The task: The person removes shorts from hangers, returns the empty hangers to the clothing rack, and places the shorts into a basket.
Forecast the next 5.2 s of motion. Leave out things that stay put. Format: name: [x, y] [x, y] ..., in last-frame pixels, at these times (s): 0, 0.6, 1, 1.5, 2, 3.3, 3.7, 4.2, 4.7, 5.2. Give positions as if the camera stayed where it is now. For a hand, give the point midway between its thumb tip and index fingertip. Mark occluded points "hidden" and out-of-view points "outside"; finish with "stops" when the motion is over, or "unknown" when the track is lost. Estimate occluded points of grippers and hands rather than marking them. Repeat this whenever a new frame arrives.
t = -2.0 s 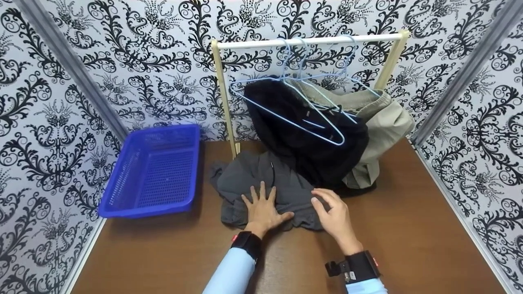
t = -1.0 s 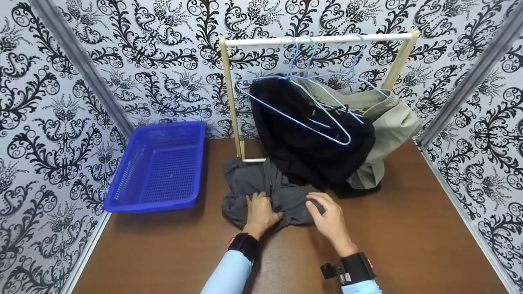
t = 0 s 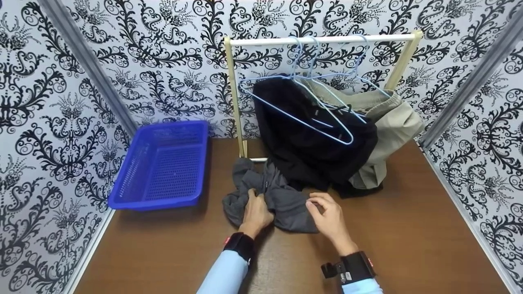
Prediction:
gray shorts: [268, 196] [269, 202] [263, 206] [259, 200] [254, 186] [219, 158] [201, 152] [172, 147] [162, 156] [175, 165]
left hand: [267, 207] [268, 210] [261, 208] [250, 200] [240, 186] [195, 154] [173, 148] [143, 142] [138, 147] [159, 159]
right hand: [309, 205] [305, 206] [302, 208] [300, 204] [299, 200] [298, 195] [298, 193] [299, 193] [302, 190] [306, 192]

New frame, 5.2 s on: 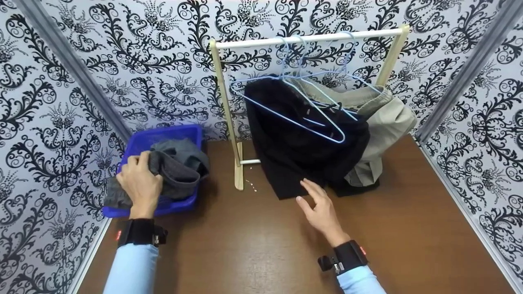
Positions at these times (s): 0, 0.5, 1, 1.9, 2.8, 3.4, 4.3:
gray shorts: [167, 171] [175, 172] [170, 178] [171, 178] [159, 185] [164, 185] [164, 185]
left hand: [151, 165] [160, 173] [155, 176] [176, 182] [189, 166] [215, 159] [251, 158]
right hand: [301, 192] [303, 195] [304, 196] [306, 198] [321, 175] [334, 156] [351, 131]

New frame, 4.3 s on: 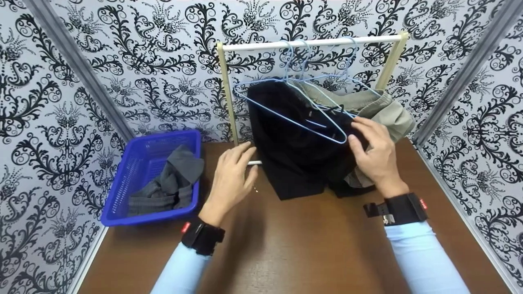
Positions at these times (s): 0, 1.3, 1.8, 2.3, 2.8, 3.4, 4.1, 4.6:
black shorts: [304, 140] [304, 140] [304, 140] [303, 139] [304, 139] [306, 139] [313, 134] [314, 140]
light blue wire hanger: [306, 91] [306, 91] [306, 91] [306, 92] [306, 91] [310, 89] [323, 85] [326, 92]
left hand: [256, 158] [284, 162] [287, 164] [285, 164] [283, 165] [280, 165] unknown
right hand: [353, 131] [360, 123] [354, 126] [356, 127] [357, 125] [370, 118] [382, 120] [383, 129]

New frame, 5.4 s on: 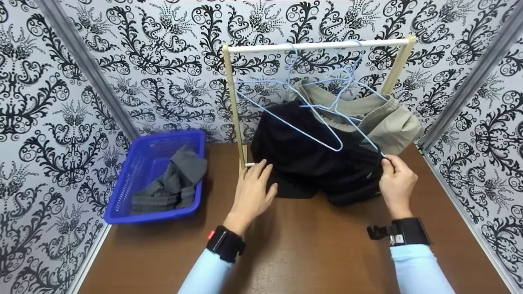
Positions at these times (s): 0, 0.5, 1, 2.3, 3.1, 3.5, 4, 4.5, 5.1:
black shorts: [315, 154] [313, 166] [310, 175] [304, 189] [302, 193] [298, 193] stops
light blue wire hanger: [333, 119] [331, 134] [328, 147] [304, 179] [301, 189] [304, 196] stops
left hand: [275, 175] [272, 179] [270, 183] [264, 186] [267, 189] [270, 193] [271, 195] [267, 195] [261, 194]
right hand: [386, 160] [382, 175] [377, 188] [359, 207] [353, 208] [345, 212] [343, 218] stops

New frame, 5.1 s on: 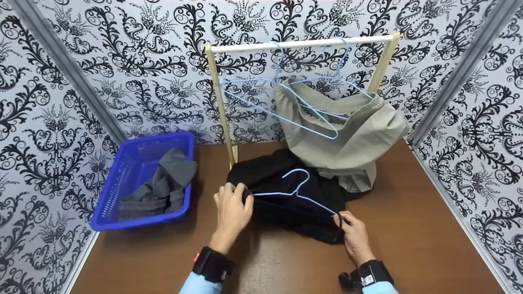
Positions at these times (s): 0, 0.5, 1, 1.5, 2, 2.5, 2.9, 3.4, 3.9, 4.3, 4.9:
light blue wire hanger: [293, 198] [290, 201] [289, 201] [291, 200] [291, 201] [292, 201] [293, 198] [295, 189] [301, 189] [305, 185] [306, 182]
left hand: [250, 195] [242, 197] [242, 201] [245, 198] [245, 201] [244, 200] [241, 194] [238, 187] [232, 183] stops
right hand: [334, 219] [334, 219] [334, 219] [334, 218] [333, 218] [334, 216] [334, 212] [336, 210] [347, 216] stops

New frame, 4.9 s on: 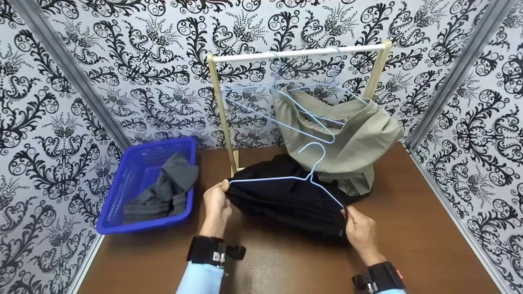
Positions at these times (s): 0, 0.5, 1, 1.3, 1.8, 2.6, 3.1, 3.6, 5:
light blue wire hanger: [305, 185] [304, 181] [304, 178] [302, 176] [300, 175] [296, 176] [293, 177] [290, 176] [285, 177]
left hand: [231, 184] [230, 181] [234, 180] [237, 182] [237, 185] [243, 190] [254, 193] [252, 196] [258, 171]
right hand: [347, 216] [347, 218] [347, 217] [345, 216] [344, 214] [342, 211] [342, 212] [338, 211] [333, 205]

